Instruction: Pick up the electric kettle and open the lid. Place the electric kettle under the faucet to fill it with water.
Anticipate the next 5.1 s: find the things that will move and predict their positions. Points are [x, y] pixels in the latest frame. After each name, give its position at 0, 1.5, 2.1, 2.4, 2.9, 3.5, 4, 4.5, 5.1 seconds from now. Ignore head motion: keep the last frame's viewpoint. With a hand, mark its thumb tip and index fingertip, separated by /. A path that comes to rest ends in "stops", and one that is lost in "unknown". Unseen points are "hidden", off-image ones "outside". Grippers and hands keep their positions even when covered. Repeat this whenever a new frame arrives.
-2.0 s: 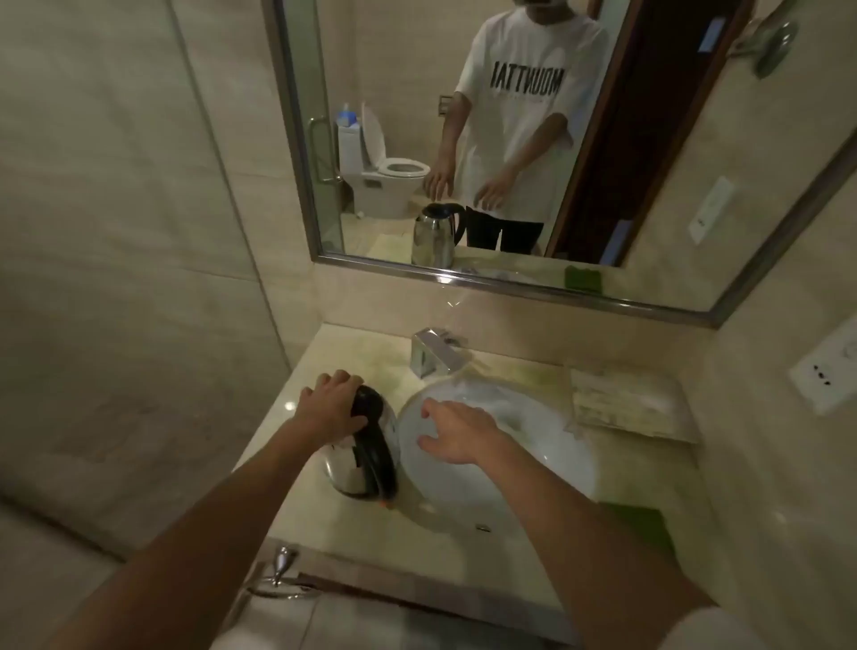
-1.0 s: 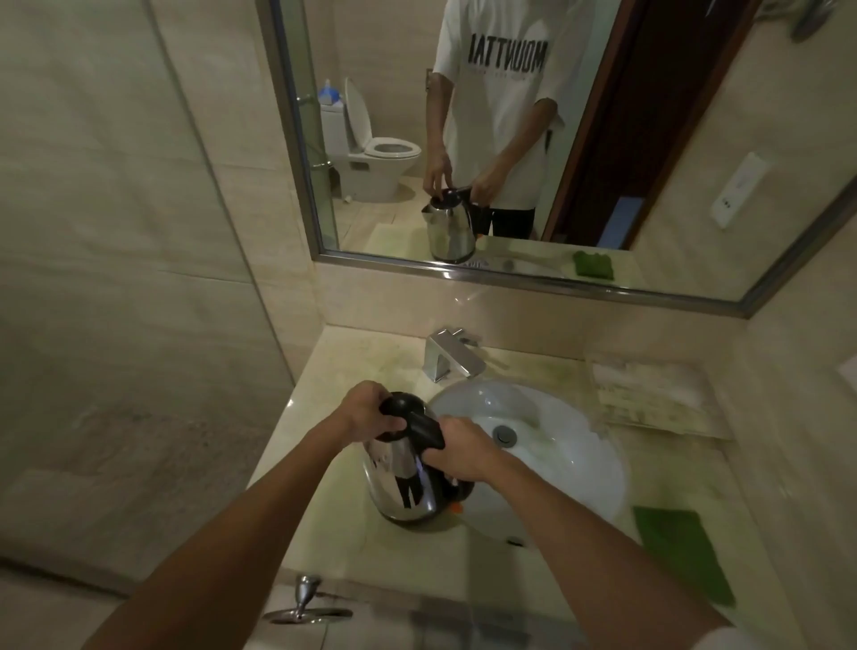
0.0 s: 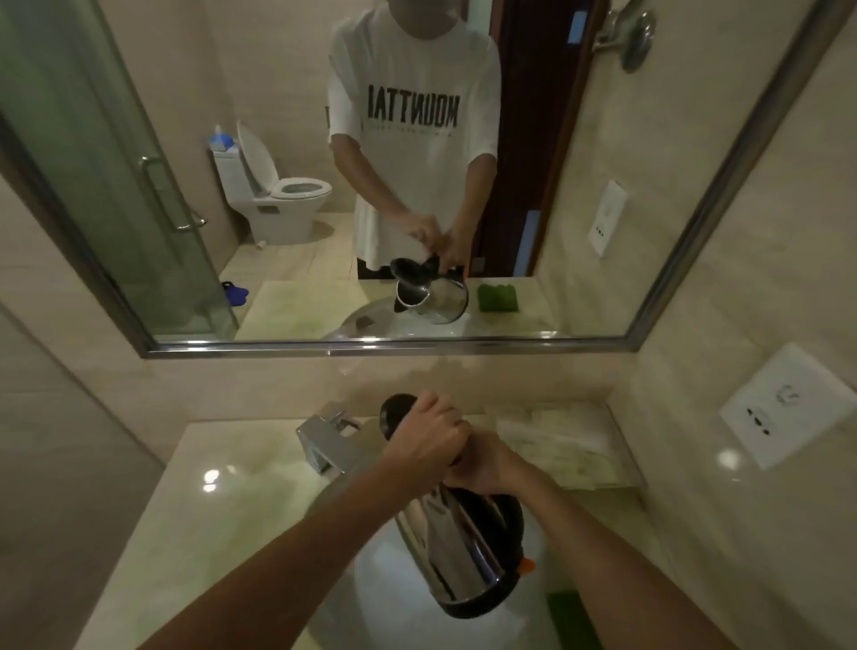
stainless steel electric kettle: [455, 525] [374, 532] stops
left hand: [450, 443]/[462, 421] [367, 417]/[356, 413] [334, 439]/[336, 443] [341, 439]/[337, 434] [362, 514]/[348, 513] [371, 528]/[360, 524] [370, 528]/[359, 523] [342, 505]/[333, 516] [367, 424]/[372, 412]
right hand: [440, 470]/[450, 468] [395, 519]/[401, 512] [398, 511]/[398, 502] stops

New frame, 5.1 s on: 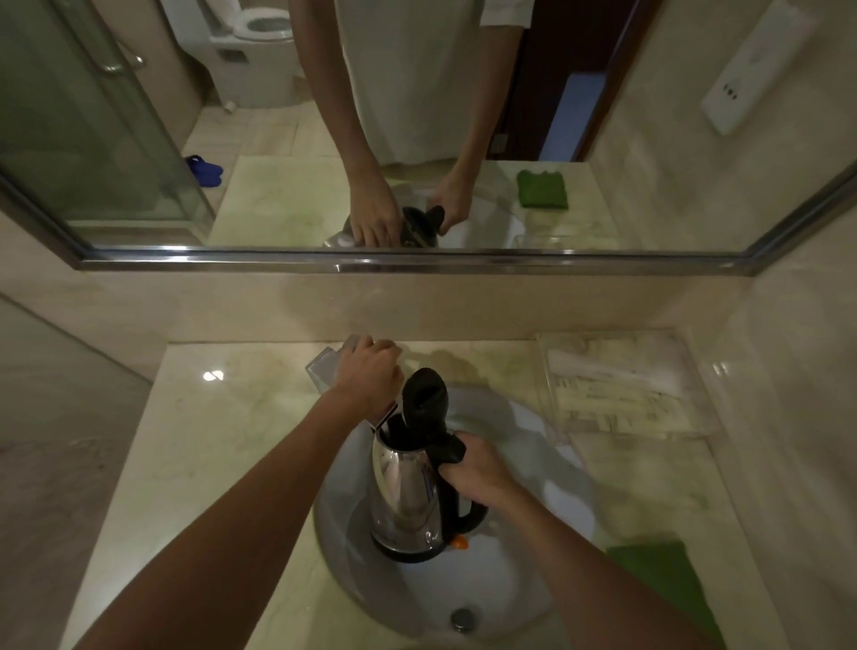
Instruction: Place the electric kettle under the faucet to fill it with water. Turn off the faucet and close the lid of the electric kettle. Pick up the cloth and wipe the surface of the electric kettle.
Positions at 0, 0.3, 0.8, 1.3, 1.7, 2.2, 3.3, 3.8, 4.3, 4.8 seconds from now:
stainless steel electric kettle: [412, 488] [414, 481] [437, 480] [459, 494] [418, 553] [322, 605] [298, 631] [285, 636] [268, 623] [268, 623]
green cloth: [666, 582] [666, 582] [666, 582] [666, 582] [666, 582] [666, 582] [666, 582] [666, 582] [666, 582] [630, 583]
left hand: [397, 363]/[401, 345] [390, 359]/[389, 359] [385, 401]/[385, 397] [442, 466]/[422, 448] [363, 541]/[377, 524] [229, 591]/[272, 580] [179, 621]/[231, 606] [218, 592]/[222, 556] [500, 621]/[492, 629] [656, 619]/[642, 604]
right hand: [441, 468]/[440, 460] [446, 464]/[444, 453] [476, 482]/[474, 468] [494, 508]/[496, 489] [463, 588]/[464, 558] outside/[372, 640] outside outside [581, 616]/[592, 636] [676, 626]/[659, 594]

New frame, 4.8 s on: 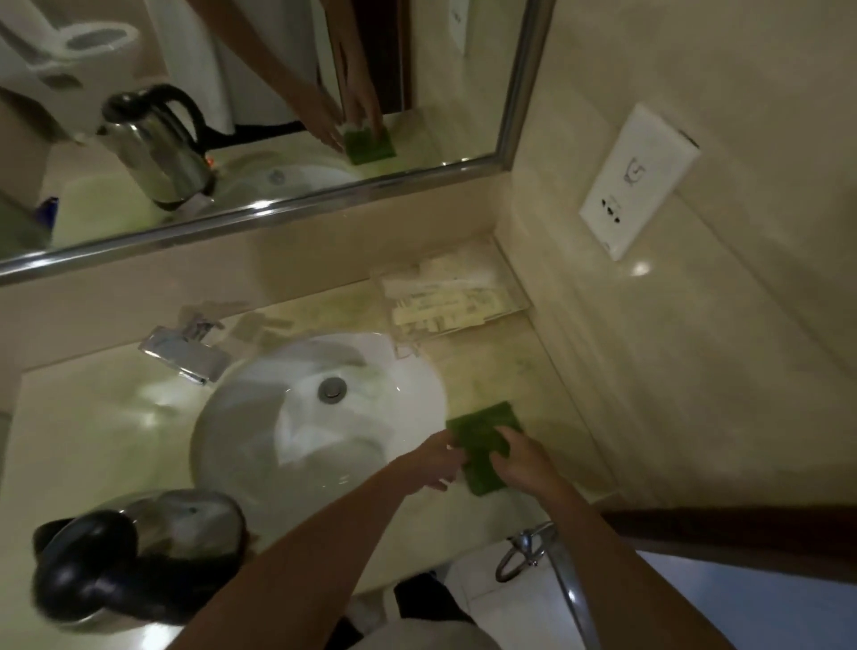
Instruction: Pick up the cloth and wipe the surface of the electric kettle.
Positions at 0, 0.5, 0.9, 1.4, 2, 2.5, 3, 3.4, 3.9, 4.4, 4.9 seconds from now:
stainless steel electric kettle: [138, 558] [138, 558] [138, 558] [159, 553] [138, 555] [131, 559] [116, 560] [126, 557] [114, 591] stops
green cloth: [486, 446] [437, 454] [332, 429] [204, 471] [243, 512] [223, 507] [210, 528] [222, 523] [250, 522] [178, 511] [191, 532]
left hand: [470, 454]/[464, 449] [441, 444]/[441, 412] [305, 419]/[290, 383] [184, 539]/[70, 501] [122, 584]/[68, 477] [69, 523]/[60, 501] [28, 535]/[49, 520] [112, 542]/[57, 514] [121, 601]/[77, 544] [75, 562]/[29, 556] [49, 569]/[28, 564]
right hand: [495, 457]/[490, 441] [447, 424]/[432, 441] [308, 402]/[300, 410] [144, 496]/[145, 498] [182, 514]/[184, 525] [159, 507]/[155, 528] [128, 583]/[131, 548] [154, 564]/[144, 539] [192, 531]/[189, 530] [134, 546]/[114, 547] [110, 618]/[115, 570]

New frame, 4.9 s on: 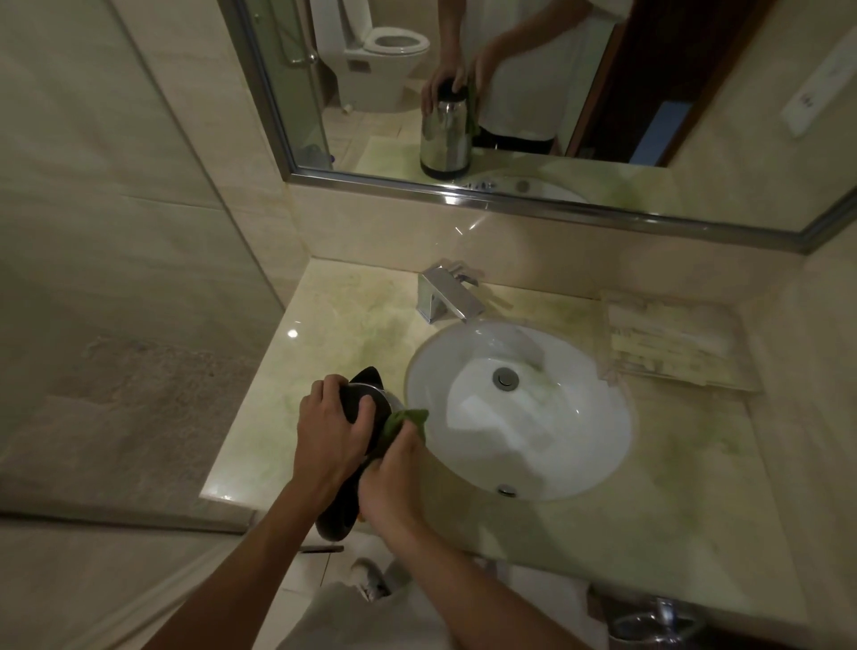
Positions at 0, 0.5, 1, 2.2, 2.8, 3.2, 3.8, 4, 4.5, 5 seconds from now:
stainless steel electric kettle: [362, 434] [366, 437] [363, 430] [394, 451] [388, 456] [385, 455] [371, 460] stops
green cloth: [400, 429] [383, 487] [386, 460] [452, 436] [434, 423] [400, 407] [397, 415] [427, 471] [402, 428] [398, 416]
left hand: [366, 396]/[351, 385] [372, 396]/[355, 384] [373, 390]/[354, 380] [421, 429]/[424, 399] [379, 391]/[390, 389] [342, 398]/[345, 391] [346, 388]/[363, 372] [344, 387]/[359, 369] [352, 379]/[329, 362] [377, 373]/[377, 355]
right hand: [376, 454]/[386, 423] [379, 475]/[404, 452] [371, 452]/[395, 434] [449, 443]/[433, 417] [457, 438]/[426, 420] [424, 413]/[385, 399] [412, 418]/[380, 404] [435, 467]/[418, 446] [420, 432]/[387, 414] [420, 413]/[390, 426]

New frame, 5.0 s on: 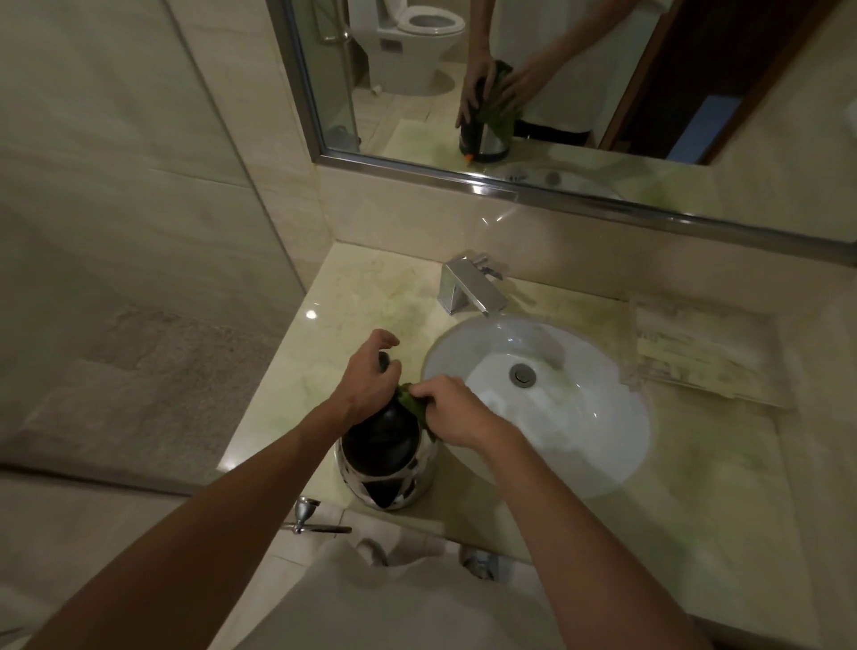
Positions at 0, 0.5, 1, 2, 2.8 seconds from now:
green cloth: [415, 407] [418, 403] [428, 417] [427, 426] [555, 451]
left hand: [397, 362]/[397, 344] [394, 362]/[400, 359] [394, 362]/[401, 361] [391, 360]/[401, 362] [548, 409]/[555, 405]
right hand: [437, 406]/[406, 416] [428, 413]/[410, 406] [434, 418]/[415, 410] [443, 416]/[427, 429] [566, 409]/[553, 407]

